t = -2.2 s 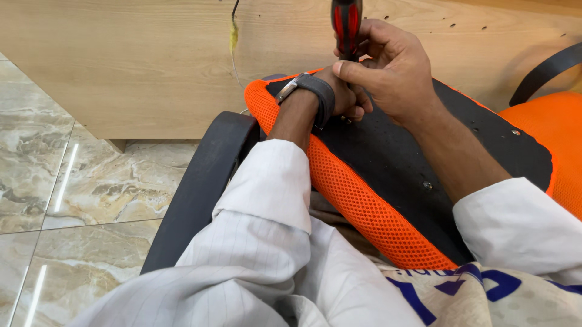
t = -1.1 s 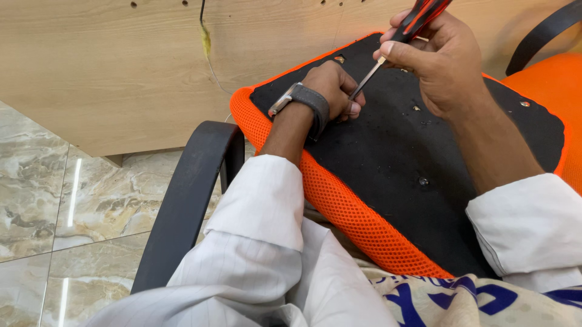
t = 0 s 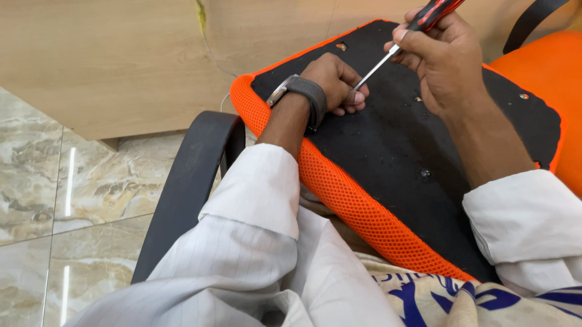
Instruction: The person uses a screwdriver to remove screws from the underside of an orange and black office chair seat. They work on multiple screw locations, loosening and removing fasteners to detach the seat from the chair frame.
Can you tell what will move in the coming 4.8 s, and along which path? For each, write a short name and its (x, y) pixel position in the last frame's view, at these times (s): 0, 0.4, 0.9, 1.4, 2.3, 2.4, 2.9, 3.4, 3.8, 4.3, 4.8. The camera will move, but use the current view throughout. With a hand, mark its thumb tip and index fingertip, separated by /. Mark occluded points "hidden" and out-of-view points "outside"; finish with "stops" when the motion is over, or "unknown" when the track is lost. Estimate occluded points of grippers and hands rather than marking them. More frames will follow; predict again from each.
red and black screwdriver: (411, 33) (408, 33) (399, 23) (397, 27) (391, 31) (390, 31) (390, 32) (379, 37) (390, 33) (398, 33) (395, 31)
left hand: (364, 95)/(366, 92) (362, 102)/(364, 95) (362, 103)/(352, 103) (349, 106)/(353, 100) (354, 109)/(353, 104) (354, 108)/(354, 104) (363, 105)/(364, 92) (367, 95)/(371, 79) (370, 85)/(371, 73) (374, 90)/(370, 79) (371, 91)/(355, 90)
right hand: (403, 31)/(410, 17) (396, 36)/(405, 19) (385, 32)/(391, 6) (384, 33)/(389, 8) (379, 38)/(386, 16) (380, 42)/(385, 10) (374, 42)/(380, 13) (386, 43)/(378, 17) (387, 41)/(387, 15) stops

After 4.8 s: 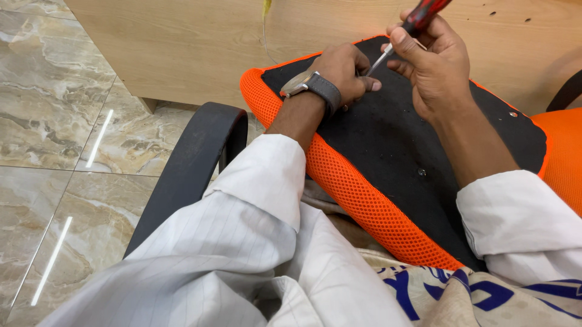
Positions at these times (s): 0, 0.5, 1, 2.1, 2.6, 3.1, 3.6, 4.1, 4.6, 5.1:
red and black screwdriver: (408, 29) (416, 34) (409, 28) (422, 43) (422, 47) (427, 62) (422, 67) (410, 70) (416, 64) (408, 57)
small dark screw: (345, 107) (348, 111) (341, 113) hidden hidden hidden (390, 78) (385, 74) (380, 71) (375, 67)
left hand: (377, 87)/(362, 85) (359, 91)/(365, 89) (350, 105)/(362, 99) (350, 122)/(353, 106) (346, 116)/(352, 99) (352, 101)/(358, 77) (386, 67)/(382, 62) (378, 53)/(385, 56) (377, 61)/(384, 66) (380, 50)/(380, 61)
right hand: (396, 34)/(403, 17) (405, 35)/(412, 12) (401, 29)/(405, 18) (409, 41)/(420, 33) (409, 44)/(419, 39) (410, 64)/(415, 61) (400, 73)/(405, 66) (388, 81)/(393, 68) (389, 73)/(397, 59) (383, 66)/(391, 54)

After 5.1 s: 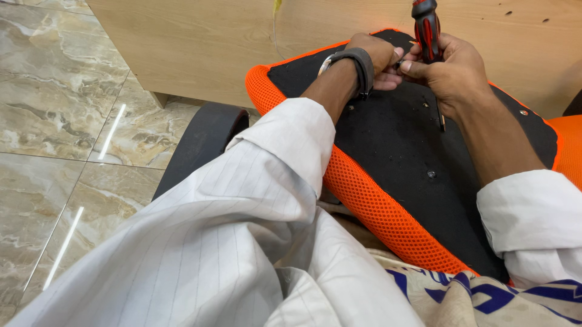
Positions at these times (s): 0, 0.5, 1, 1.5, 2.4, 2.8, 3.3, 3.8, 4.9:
red and black screwdriver: (431, 56) (447, 73) (502, 89) (504, 105) (517, 99) (524, 65) (458, 15) (482, 72) (429, 62)
orange and black chair seat: (404, 146) (404, 146) (401, 151) (389, 148) (386, 155) (390, 159) (392, 157) (393, 153) (378, 149)
small dark screw: (397, 65) hidden hidden hidden hidden hidden (371, 101) hidden hidden
left hand: (401, 48)/(400, 60) (369, 74)/(363, 64) (354, 90)/(349, 69) (312, 53)/(314, 46) (370, 82)/(372, 76) (378, 79)/(364, 76) (383, 97)/(371, 103) (363, 97)/(355, 99) (384, 79)/(366, 69)
right hand: (404, 64)/(413, 53) (428, 92)/(446, 92) (478, 89)/(493, 98) (481, 115)/(506, 123) (482, 99)/(494, 110) (490, 81)/(509, 85) outside/(456, 2) (467, 65)/(470, 77) (406, 42)/(405, 60)

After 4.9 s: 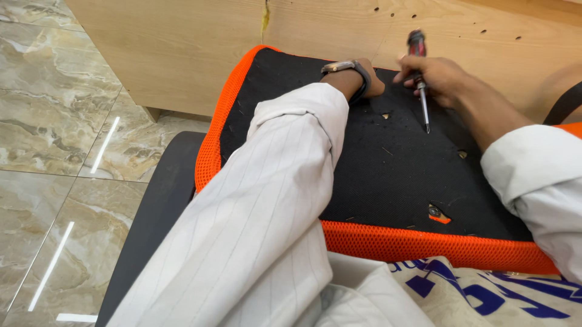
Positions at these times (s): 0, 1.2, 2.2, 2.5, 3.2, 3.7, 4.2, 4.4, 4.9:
red and black screwdriver: (420, 77) (425, 77) (441, 43) (427, 37) (427, 45) (433, 46) (440, 53) (444, 55) (448, 61)
orange and black chair seat: (375, 154) (383, 158) (376, 143) (374, 134) stops
left hand: (380, 91)/(364, 83) (395, 110)/(387, 87) (377, 100)/(377, 96) (383, 104)/(377, 99) (383, 109)/(381, 106) (386, 108)/(389, 93) (387, 106)/(393, 96) (392, 111)/(398, 91) (392, 107)/(391, 100)
right hand: (400, 59)/(399, 76) (406, 71)/(407, 75) (426, 33)/(425, 47) (410, 36)/(416, 40) (419, 40)/(421, 46) (415, 37)/(425, 45) (422, 50)/(416, 60) (427, 50)/(424, 62) (429, 55)/(427, 64)

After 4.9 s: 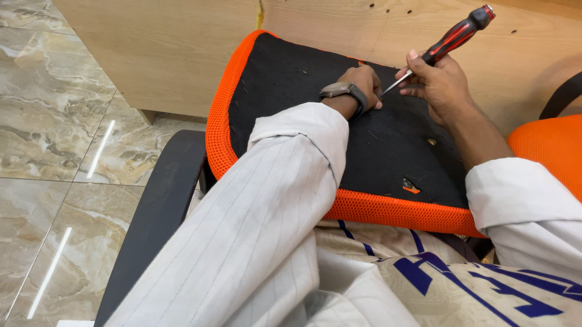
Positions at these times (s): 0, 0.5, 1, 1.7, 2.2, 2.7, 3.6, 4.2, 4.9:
red and black screwdriver: (431, 58) (440, 58) (487, 60) (523, 62) (523, 60) (530, 59) (534, 69) (538, 71) (530, 66)
left hand: (378, 106)/(378, 98) (399, 106)/(404, 96) (440, 102)/(441, 101) (457, 106)/(464, 104) (463, 108)/(466, 104) (470, 104)/(471, 101) (477, 107)/(479, 101) (480, 108)/(477, 103) (469, 107)/(469, 101)
right hand: (412, 52)/(411, 61) (431, 59)/(439, 46) (479, 63)/(491, 46) (507, 61)/(506, 62) (514, 59)/(522, 49) (519, 57)/(525, 48) (512, 66)/(531, 56) (514, 75)/(528, 60) (501, 69)/(503, 64)

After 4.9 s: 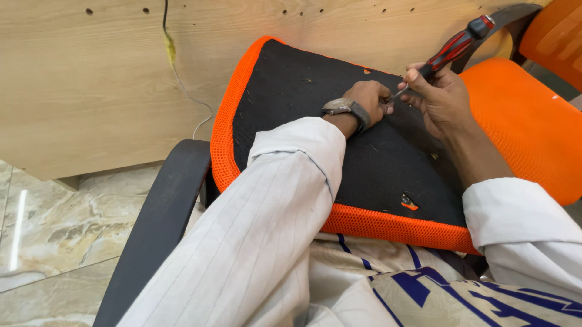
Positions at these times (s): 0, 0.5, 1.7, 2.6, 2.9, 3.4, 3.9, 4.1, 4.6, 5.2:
red and black screwdriver: (434, 66) (401, 72) (378, 73) (380, 55) (385, 54) (369, 58) (378, 65) (388, 76) (388, 68) (374, 62)
left hand: (392, 109)/(391, 103) (364, 113)/(362, 103) (334, 116)/(338, 106) (329, 108)/(331, 98) (331, 106)/(332, 97) (331, 106)/(337, 85) (339, 105)/(343, 91) (338, 106)/(340, 97) (343, 107)/(341, 98) (353, 121)/(342, 106)
right hand: (411, 73)/(411, 66) (378, 83)/(388, 73) (366, 83)/(371, 71) (365, 66)/(365, 52) (370, 67)/(366, 40) (351, 61)/(353, 51) (353, 71)/(356, 66) (362, 82)/(357, 71) (366, 66)/(365, 65) (353, 65)/(358, 67)

